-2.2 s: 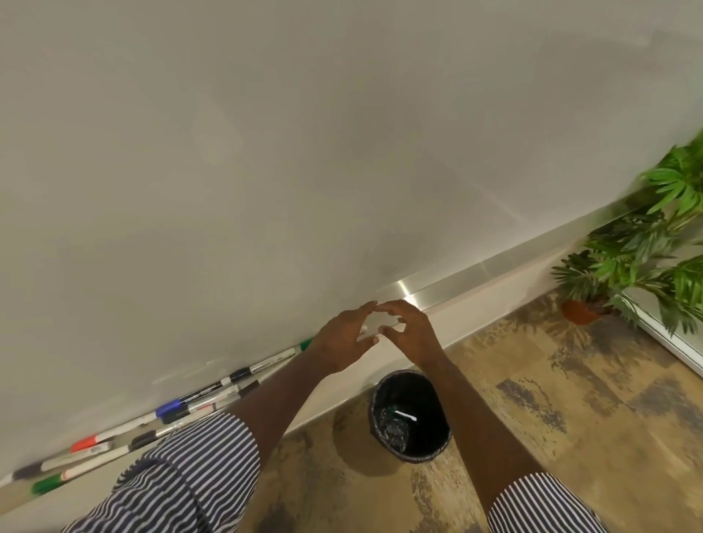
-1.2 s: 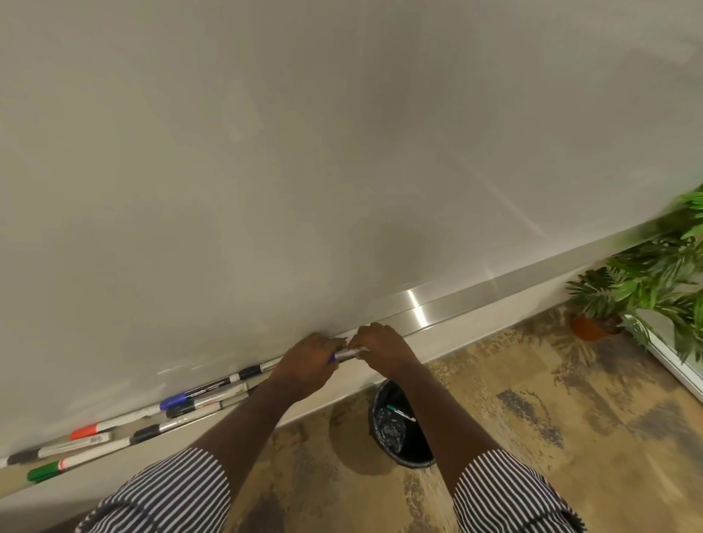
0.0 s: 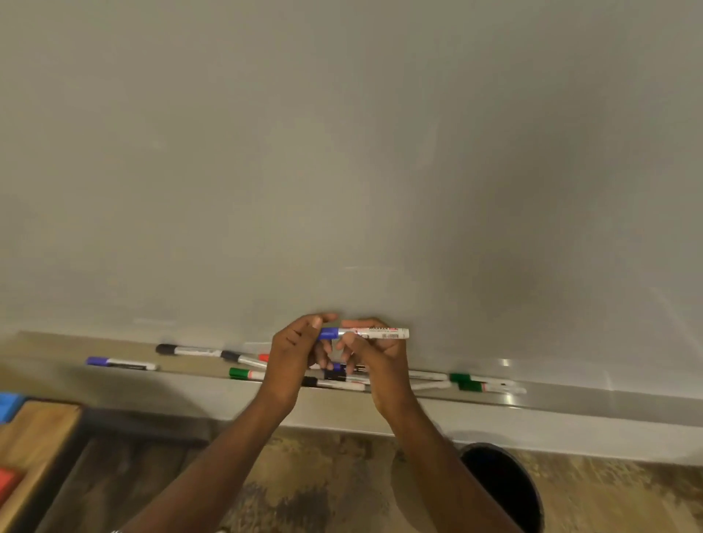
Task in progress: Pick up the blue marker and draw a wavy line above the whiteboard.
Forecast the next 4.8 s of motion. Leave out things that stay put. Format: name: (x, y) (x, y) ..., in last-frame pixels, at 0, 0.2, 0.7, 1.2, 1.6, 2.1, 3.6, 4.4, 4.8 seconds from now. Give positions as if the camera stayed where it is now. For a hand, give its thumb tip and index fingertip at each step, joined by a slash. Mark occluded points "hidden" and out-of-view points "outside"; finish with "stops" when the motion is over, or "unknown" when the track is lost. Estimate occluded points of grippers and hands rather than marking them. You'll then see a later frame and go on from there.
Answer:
blue whiteboard marker: (366, 333) (299, 318) (145, 301) (126, 275) (34, 132) outside hidden hidden hidden
blue marker cap: (328, 333) (260, 318) (106, 299) (61, 281) outside outside hidden hidden hidden
left hand: (320, 318)/(337, 319) (253, 311)/(275, 302) (91, 288)/(121, 282) (44, 271)/(71, 264) outside outside unknown
right hand: (344, 333)/(344, 327) (281, 311)/(277, 316) (131, 289)/(124, 304) (113, 261)/(104, 273) (17, 111)/(2, 123) outside unknown

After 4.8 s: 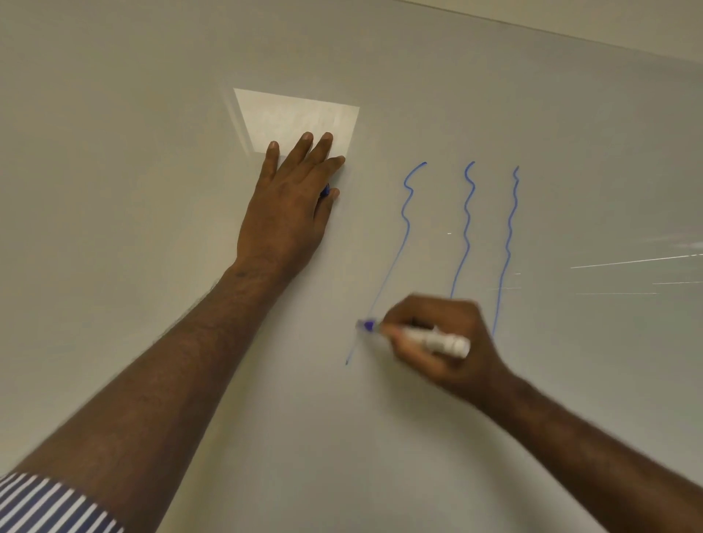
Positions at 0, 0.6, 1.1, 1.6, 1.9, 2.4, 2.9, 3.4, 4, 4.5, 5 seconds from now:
blue whiteboard marker: (415, 336) (498, 152) (482, 209) (480, 264) (458, 326) (429, 367) (429, 345) (404, 321) (391, 356) (333, 438) outside
blue marker cap: (326, 191) (325, 193) (324, 194) (323, 195) (323, 198) (301, 256) (310, 280) (338, 286) (327, 334) (277, 442) outside
left hand: (329, 185)/(335, 153) (326, 186)/(334, 156) (325, 189)/(333, 157) (325, 190)/(333, 158) (327, 194)/(333, 163) (321, 245)/(331, 248) (269, 254)/(334, 277) (317, 267)/(376, 258) (326, 330)/(341, 325) (289, 441)/(294, 423) outside
right hand: (388, 319)/(389, 331) (475, 147)/(482, 163) (461, 202)/(459, 211) (455, 251)/(455, 261) (429, 317)/(431, 329) (404, 366)/(408, 377) (430, 321)/(396, 310) (399, 311)/(382, 288) (378, 339)/(356, 335) (332, 442)/(346, 432) outside/(307, 531)

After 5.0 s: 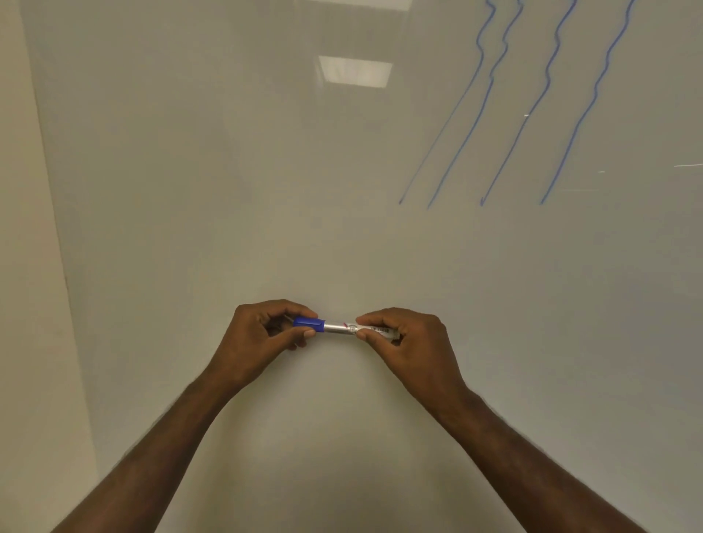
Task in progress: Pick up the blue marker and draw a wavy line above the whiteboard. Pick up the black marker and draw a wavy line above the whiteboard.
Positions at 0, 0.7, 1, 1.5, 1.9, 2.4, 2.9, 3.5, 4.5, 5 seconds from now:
blue whiteboard marker: (345, 329) (316, 443) (301, 493) outside outside outside stops
blue marker cap: (309, 324) (285, 437) (271, 489) outside outside outside stops
black whiteboard marker: hidden outside outside outside outside outside outside outside outside (362, 522)
black marker cap: hidden outside outside hidden hidden hidden hidden hidden outside (318, 532)
left hand: (310, 331)/(313, 316) (285, 444)/(289, 430) (274, 496)/(276, 481) outside outside outside outside outside outside (328, 519)/(343, 516)
right hand: (361, 331)/(360, 321) (336, 451)/(328, 438) (325, 501)/(315, 490) outside outside outside outside outside outside (371, 524)/(359, 512)

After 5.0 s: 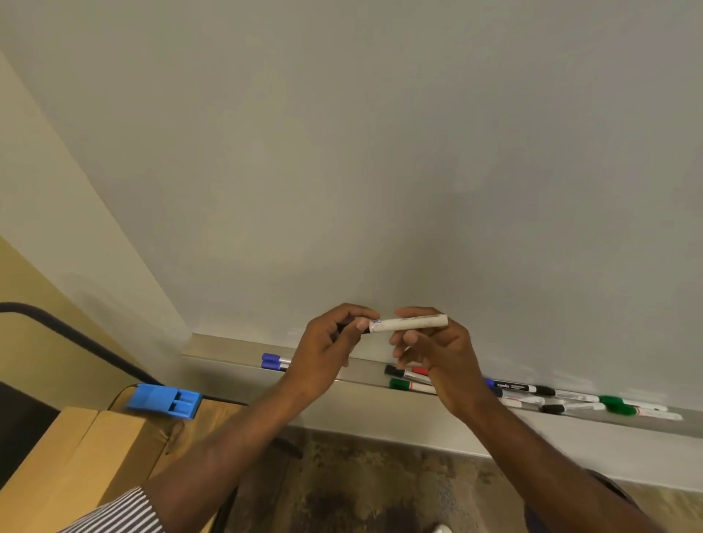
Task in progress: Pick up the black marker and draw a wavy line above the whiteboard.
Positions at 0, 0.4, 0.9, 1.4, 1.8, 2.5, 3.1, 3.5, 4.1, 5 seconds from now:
black whiteboard marker: (398, 324) (421, 286) (415, 300) (492, 269) (654, 104) hidden hidden hidden hidden outside
black marker cap: (351, 327) (380, 288) (377, 304) (350, 256) (453, 84) hidden hidden hidden hidden hidden
left hand: (362, 318)/(377, 316) (363, 280)/(383, 265) (372, 285)/(388, 281) (352, 236)/(378, 244) (469, 88)/(469, 95) unknown
right hand: (407, 327)/(394, 315) (402, 277)/(387, 283) (396, 279)/(384, 289) (467, 246)/(459, 255) (604, 73)/(594, 91) unknown

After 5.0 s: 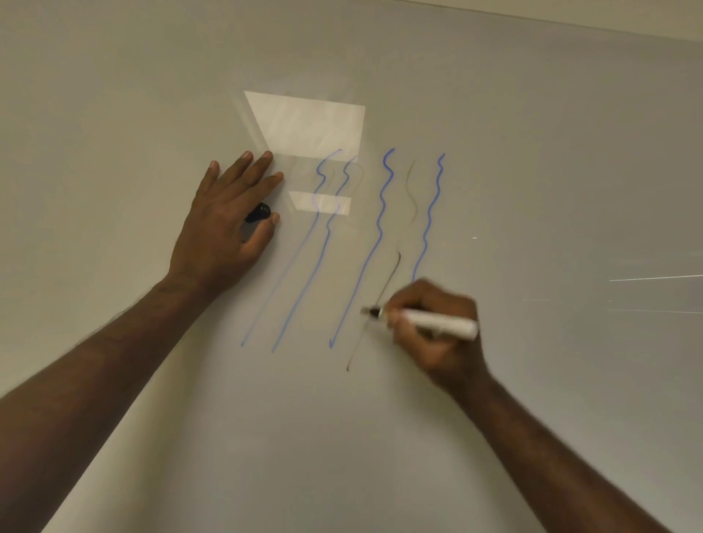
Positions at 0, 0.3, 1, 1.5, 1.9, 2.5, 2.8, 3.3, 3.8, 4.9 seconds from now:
black whiteboard marker: (422, 321) (490, 154) (479, 148) (474, 181) (458, 225) (407, 344) (397, 371) (463, 335) (386, 428) (407, 423)
black marker cap: (258, 212) (257, 214) (254, 215) (253, 215) (251, 217) (249, 223) (243, 228) (204, 247) (280, 365) (328, 368)
left hand: (271, 212)/(275, 170) (271, 214)/(276, 172) (269, 215)/(275, 175) (268, 215)/(274, 176) (266, 216)/(272, 178) (264, 222)/(271, 185) (256, 225)/(266, 196) (224, 246)/(241, 228) (265, 344)/(299, 351) (302, 351)/(347, 353)
right hand: (393, 306)/(390, 315) (466, 157)/(469, 150) (461, 148)/(459, 160) (455, 179)/(456, 192) (448, 220)/(448, 234) (389, 342)/(398, 357) (377, 367)/(384, 375) (429, 315)/(427, 314) (381, 406)/(375, 383) (366, 400)/(380, 372)

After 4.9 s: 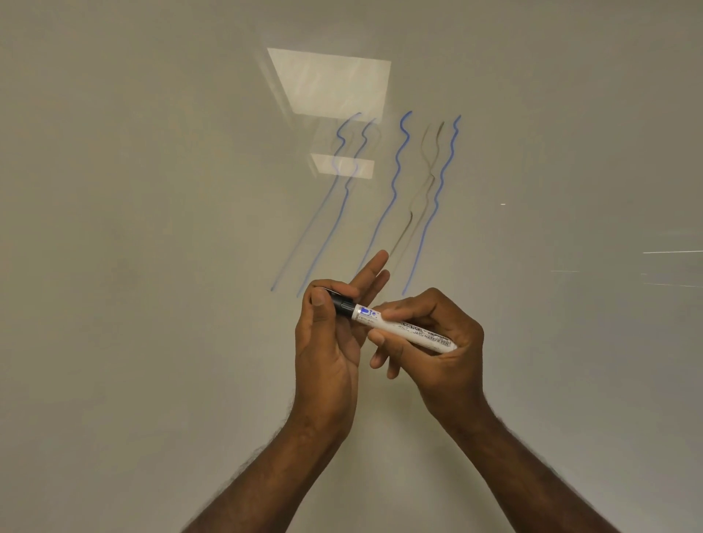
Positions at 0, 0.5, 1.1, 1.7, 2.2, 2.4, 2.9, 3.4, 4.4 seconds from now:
black whiteboard marker: (392, 325) (364, 341) (271, 505) outside outside outside outside hidden hidden
black marker cap: (342, 304) (321, 333) (274, 452) outside outside outside hidden hidden hidden
left hand: (321, 290)/(358, 294) (318, 319)/(346, 321) (282, 456)/(297, 433) outside outside outside outside outside outside
right hand: (372, 330)/(384, 308) (377, 330)/(378, 326) (334, 464)/(334, 441) outside outside outside outside outside outside

